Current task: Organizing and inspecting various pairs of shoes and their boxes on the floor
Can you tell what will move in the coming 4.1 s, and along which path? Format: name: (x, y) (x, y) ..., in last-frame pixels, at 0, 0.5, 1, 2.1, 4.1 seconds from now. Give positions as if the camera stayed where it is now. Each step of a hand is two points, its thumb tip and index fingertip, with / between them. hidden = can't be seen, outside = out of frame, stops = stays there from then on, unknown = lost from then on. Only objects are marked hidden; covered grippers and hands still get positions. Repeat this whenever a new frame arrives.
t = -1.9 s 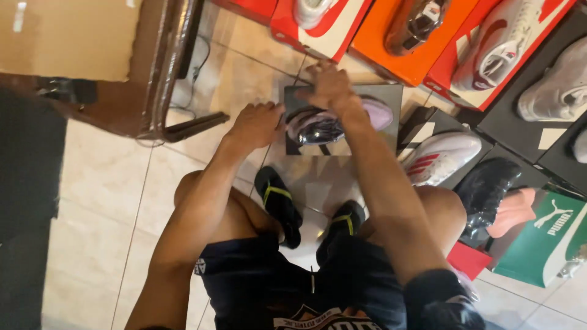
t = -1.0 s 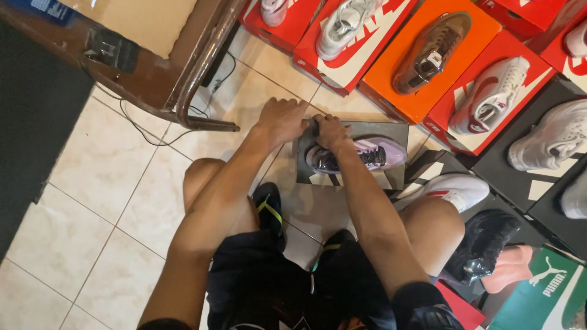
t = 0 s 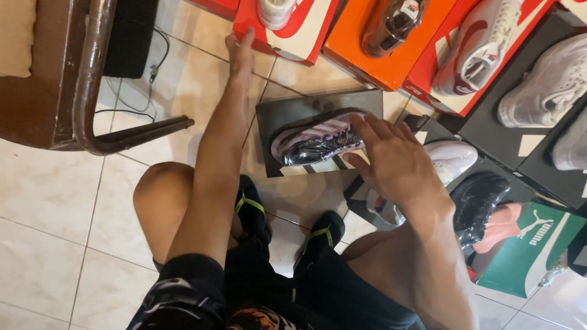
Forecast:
red Nike shoebox with cream lightning swoosh: (216, 6) (216, 6) (201, 22) (189, 20) hidden
pink and white Nike sneaker: hidden hidden (195, 13) (182, 9) hidden
left hand: (248, 29)/(240, 33) (225, 6)/(230, 10) (226, 29)/(230, 29) (265, 44)/(268, 49) outside
right hand: (350, 157)/(355, 113) (382, 186)/(387, 145) (376, 176)/(382, 135) (379, 174)/(387, 130) (383, 173)/(394, 129)

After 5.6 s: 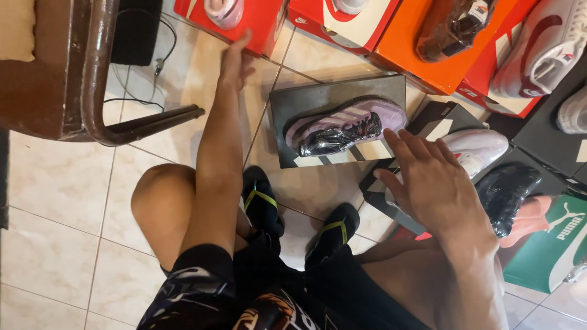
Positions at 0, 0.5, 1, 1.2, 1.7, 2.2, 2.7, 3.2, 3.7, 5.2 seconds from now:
red Nike shoebox with cream lightning swoosh: (234, 20) (229, 29) (218, 29) (215, 29) (228, 25) (308, 1) outside outside outside outside
pink and white Nike sneaker: (225, 11) (217, 19) (192, 20) (195, 16) (204, 10) outside outside outside outside outside
left hand: (248, 32)/(257, 44) (231, 38)/(228, 38) (204, 42)/(198, 45) (202, 59)/(195, 63) (201, 79)/(195, 85) (244, 65)/(230, 64) outside outside outside (238, 5)/outside
right hand: (382, 174)/(393, 130) (385, 178)/(394, 134) (365, 157)/(366, 110) (352, 128)/(356, 85) (317, 56)/outside outside outside outside outside (441, 32)/outside

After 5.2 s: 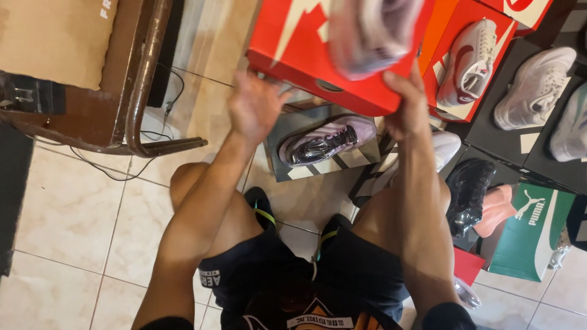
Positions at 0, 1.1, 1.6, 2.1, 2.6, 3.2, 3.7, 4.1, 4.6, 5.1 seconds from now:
red Nike shoebox with cream lightning swoosh: (339, 41) (332, 66) (334, 65) (339, 59) (328, 6) outside outside hidden hidden hidden
pink and white Nike sneaker: (374, 27) (362, 51) (357, 54) (352, 49) outside outside outside hidden hidden hidden
left hand: (238, 69)/(270, 45) (285, 78)/(289, 54) (290, 74)/(296, 47) (288, 71)/(297, 53) (283, 45)/(286, 41) (315, 51)/(280, 18) outside unknown
right hand: (383, 79)/(390, 42) (336, 94)/(373, 29) (333, 94)/(368, 32) (316, 114)/(405, 27) (387, 107)/(431, 90) (362, 71)/(430, 58) (527, 61)/outside unknown

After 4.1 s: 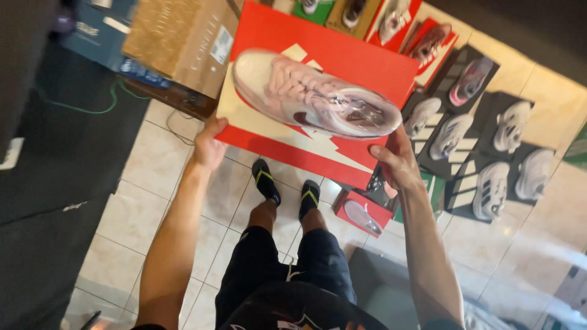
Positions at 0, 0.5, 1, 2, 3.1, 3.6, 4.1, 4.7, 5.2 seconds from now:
red Nike shoebox with cream lightning swoosh: (316, 93) (220, 128) (162, 179) (104, 188) (94, 139) (98, 146) (101, 146) (92, 137) (96, 128)
pink and white Nike sneaker: (314, 96) (182, 147) (116, 202) (47, 223) (43, 157) (48, 164) (54, 163) (44, 155) (48, 145)
left hand: (224, 120)/(235, 102) (122, 243)/(130, 202) (92, 311)/(105, 275) (68, 301)/(74, 264) (54, 220)/(66, 221) (103, 219)/(52, 230) (106, 215)/(66, 220) (82, 215)/(58, 215) (92, 210)/(65, 208)
right hand: (370, 151)/(385, 110) (312, 142)/(302, 101) (213, 215)/(187, 133) (154, 226)/(114, 170) (136, 166)/(106, 116) (145, 162)/(121, 118) (145, 156)/(123, 127) (139, 151)/(119, 125) (144, 143)/(125, 117)

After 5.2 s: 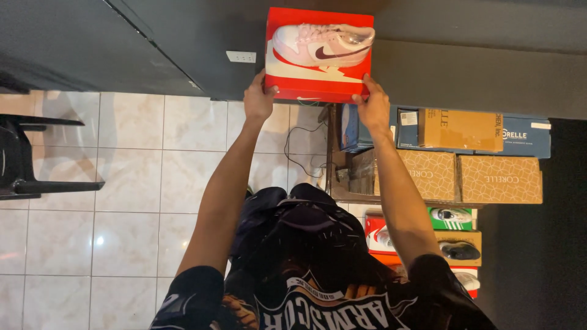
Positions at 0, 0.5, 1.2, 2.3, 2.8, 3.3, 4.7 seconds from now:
red Nike shoebox with cream lightning swoosh: (319, 54) (315, 56) (316, 46) (329, 24) (329, 24) (329, 24) hidden
pink and white Nike sneaker: (323, 45) (319, 46) (320, 36) (328, 13) (328, 13) hidden hidden
red Nike shoebox with white logo: (378, 236) (378, 236) (378, 236) (378, 236) (378, 236) (378, 236) (408, 171)
grey and white Nike sneaker: (381, 237) (381, 237) (381, 237) (381, 237) (381, 237) (381, 237) (412, 171)
left hand: (278, 90)/(266, 72) (275, 90)/(264, 74) (263, 100)/(242, 93) (246, 239)/(234, 234) (258, 240)/(255, 241) (290, 233)/(288, 231) (350, 198)/(354, 195)
right hand: (353, 96)/(364, 76) (352, 97)/(362, 76) (353, 80)/(374, 52) (361, 149)/(363, 137) (361, 234)/(365, 233) (390, 227)/(389, 222) (382, 185)/(394, 176)

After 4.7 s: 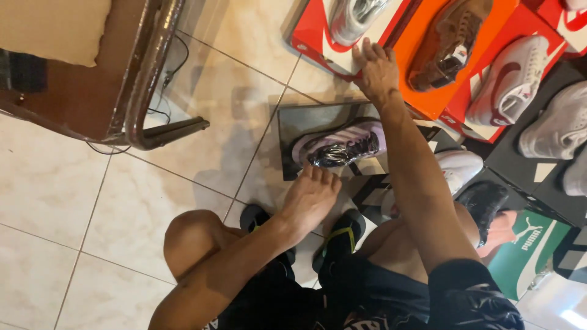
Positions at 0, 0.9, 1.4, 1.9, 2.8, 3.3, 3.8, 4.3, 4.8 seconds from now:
red Nike shoebox with white logo: (349, 29) (339, 27) (342, 30) (336, 26) (372, 72) (365, 64) (355, 65) (346, 69) (357, 71)
grey and white Nike sneaker: (358, 16) (343, 9) (347, 13) (343, 10) (390, 58) (381, 64) (381, 68) (390, 63) (396, 69)
left hand: (318, 188)/(321, 176) (323, 184)/(316, 159) (317, 179)/(307, 152) (315, 165)/(307, 135) (271, 57)/(284, 45) (252, 78)/(273, 77) (248, 93)/(265, 80) (250, 93)/(268, 82) (254, 96)/(273, 80)
right hand: (354, 80)/(355, 44) (327, 46)/(333, 74) (338, 52)/(347, 62) (355, 56)/(349, 57) (467, 108)/(462, 101) (493, 142)/(536, 73) (430, 110)/(507, 43) (448, 106)/(544, 57) (446, 113)/(551, 59)

